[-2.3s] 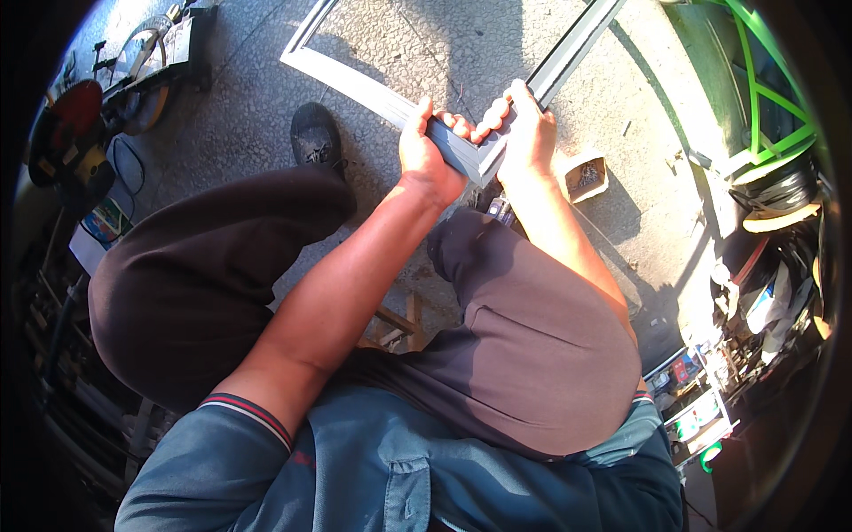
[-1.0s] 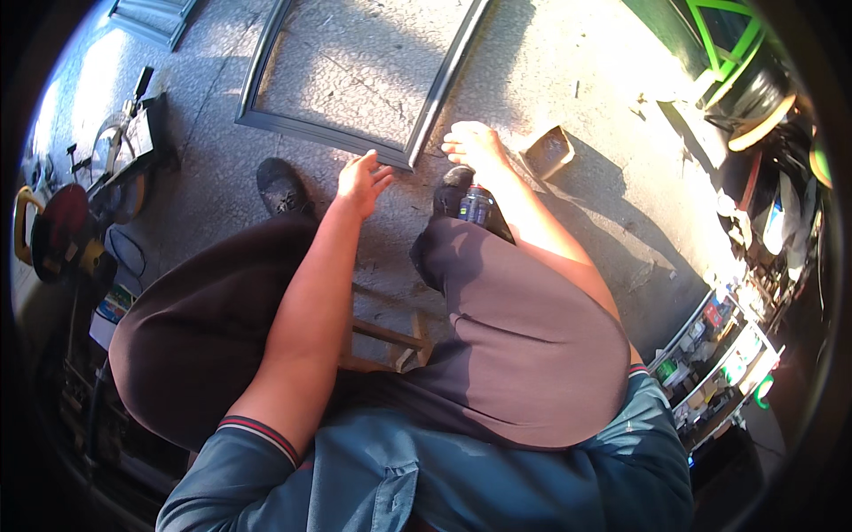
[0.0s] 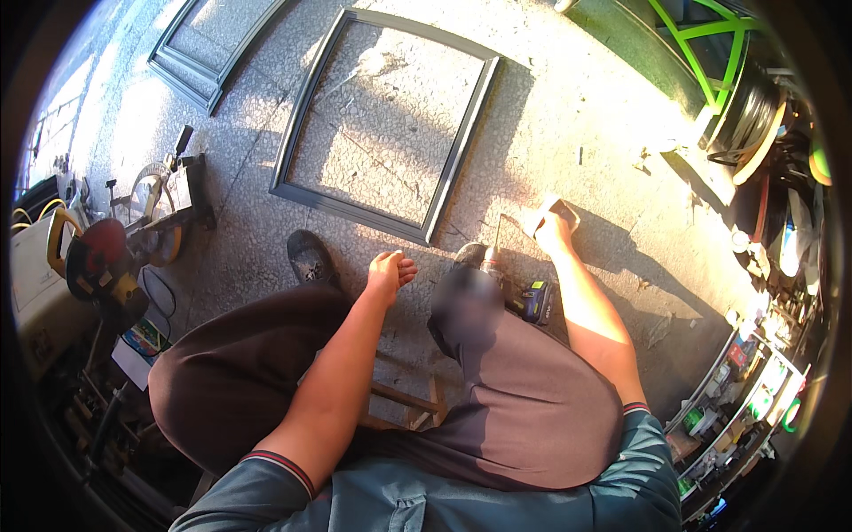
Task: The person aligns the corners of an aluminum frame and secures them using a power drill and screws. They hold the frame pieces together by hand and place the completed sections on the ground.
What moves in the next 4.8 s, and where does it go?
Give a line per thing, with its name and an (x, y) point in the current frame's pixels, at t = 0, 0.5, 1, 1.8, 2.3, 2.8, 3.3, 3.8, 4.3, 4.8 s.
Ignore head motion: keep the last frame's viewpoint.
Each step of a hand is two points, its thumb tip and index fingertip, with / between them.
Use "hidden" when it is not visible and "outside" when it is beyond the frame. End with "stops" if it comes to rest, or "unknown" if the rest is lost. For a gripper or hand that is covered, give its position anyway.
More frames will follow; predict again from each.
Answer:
dark gray aluminum frame: (385, 122) (385, 122) (366, 114) (326, 71) (334, 26) hidden (447, 104) (360, 152) (311, 182) (309, 208)
left hand: (399, 251)/(403, 254) (396, 245)/(398, 247) (375, 206)/(353, 226) (227, 181)/(228, 187) (56, 116)/(56, 103) (128, 475)/(193, 451) (138, 408)/(236, 489) (160, 395)/(251, 470) (211, 413)/(271, 459) (224, 417)/(280, 461)
right hand: (536, 221)/(537, 219) (554, 219)/(555, 220) (522, 205)/(524, 206) (648, 89)/(631, 81) unknown

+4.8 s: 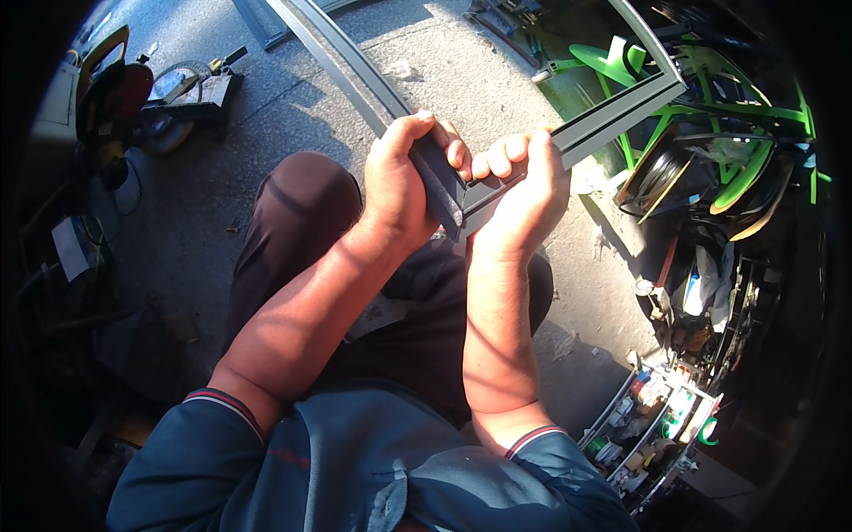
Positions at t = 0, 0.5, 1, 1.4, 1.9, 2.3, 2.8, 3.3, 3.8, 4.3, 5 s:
dark gray aluminum frame: (479, 82) (477, 85) (479, 87) (472, 74) (513, 19) (531, 22) (620, 52) (565, 1) outside (530, 76) (548, 73)
left hand: (427, 115)/(440, 149) (428, 118)/(440, 150) (426, 122)/(438, 154) (424, 120)/(436, 152) (407, 111)/(410, 141) (352, 72)/(359, 116) (355, 124)/(371, 160) (441, 73)/(488, 82) outside (391, 41)/(453, 93) (406, 71)/(451, 128)
right hand: (551, 131)/(524, 153) (549, 132)/(524, 155) (546, 136)/(522, 153) (543, 135)/(517, 153) (560, 136)/(530, 137) (624, 139)/(605, 141) (653, 172)/(625, 164) (593, 118)/(565, 110) (684, 173)/(617, 92) (610, 123)/(577, 125) (599, 120)/(563, 138)

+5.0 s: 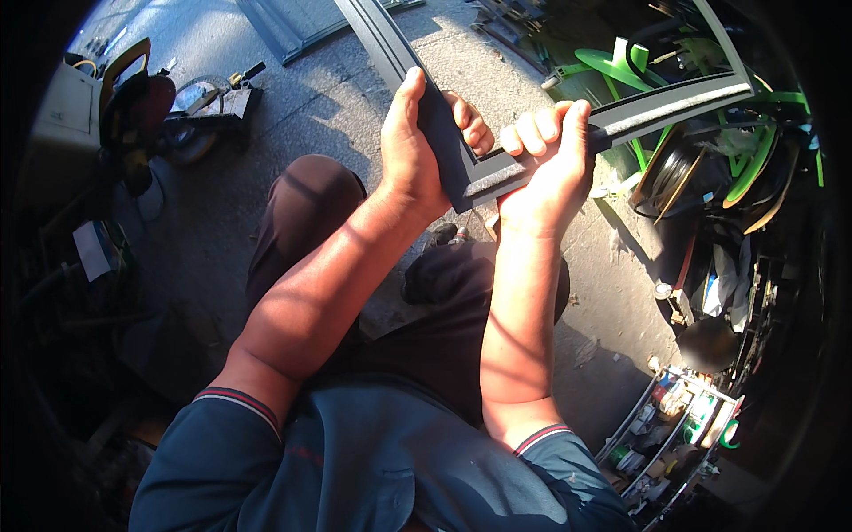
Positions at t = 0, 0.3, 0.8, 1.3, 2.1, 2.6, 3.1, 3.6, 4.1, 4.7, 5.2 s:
dark gray aluminum frame: (539, 66) (534, 60) (526, 58) (525, 58) (552, 56) (590, 10) outside (617, 67) (576, 43) (507, 47) (566, 95)
left hand: (413, 73)/(456, 123) (399, 70)/(445, 119) (390, 69)/(438, 121) (386, 67)/(435, 123) (399, 61)/(444, 119) (381, 60)/(423, 123) (337, 35)/(376, 97) (307, 51)/(325, 81) (474, 82)/(506, 84) (314, 17)/(375, 20) (420, 64)/(484, 102)
right hand: (591, 106)/(560, 125) (583, 102)/(550, 121) (578, 98)/(544, 129) (577, 100)/(542, 131) (584, 111)/(549, 142) (556, 115)/(525, 140) (619, 129)/(579, 101) (662, 171)/(632, 163) (618, 129)/(582, 118) (642, 156)/(600, 134) (613, 140)/(578, 143)

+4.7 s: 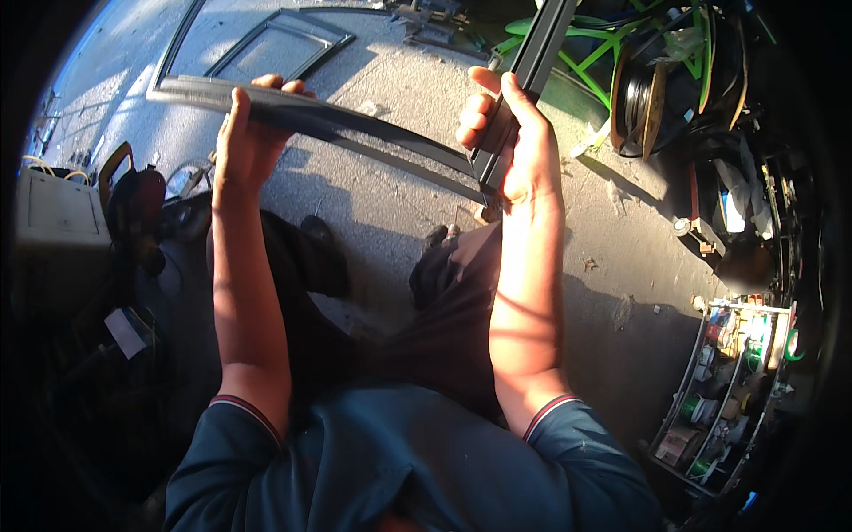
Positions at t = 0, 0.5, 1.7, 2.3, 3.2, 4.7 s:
dark gray aluminum frame: (366, 53) (432, 64) (395, 65) (392, 68) (409, 65) (385, 81)
left hand: (233, 94)/(277, 78) (321, 96)/(380, 103) (326, 108)/(367, 121) (326, 105)/(365, 119) (331, 108)/(366, 109) (301, 121)/(353, 119)
right hand: (529, 80)/(485, 82) (486, 79)/(458, 97) (463, 85)/(439, 97) (460, 85)/(438, 98) (456, 77)/(435, 92) (432, 94)/(418, 112)

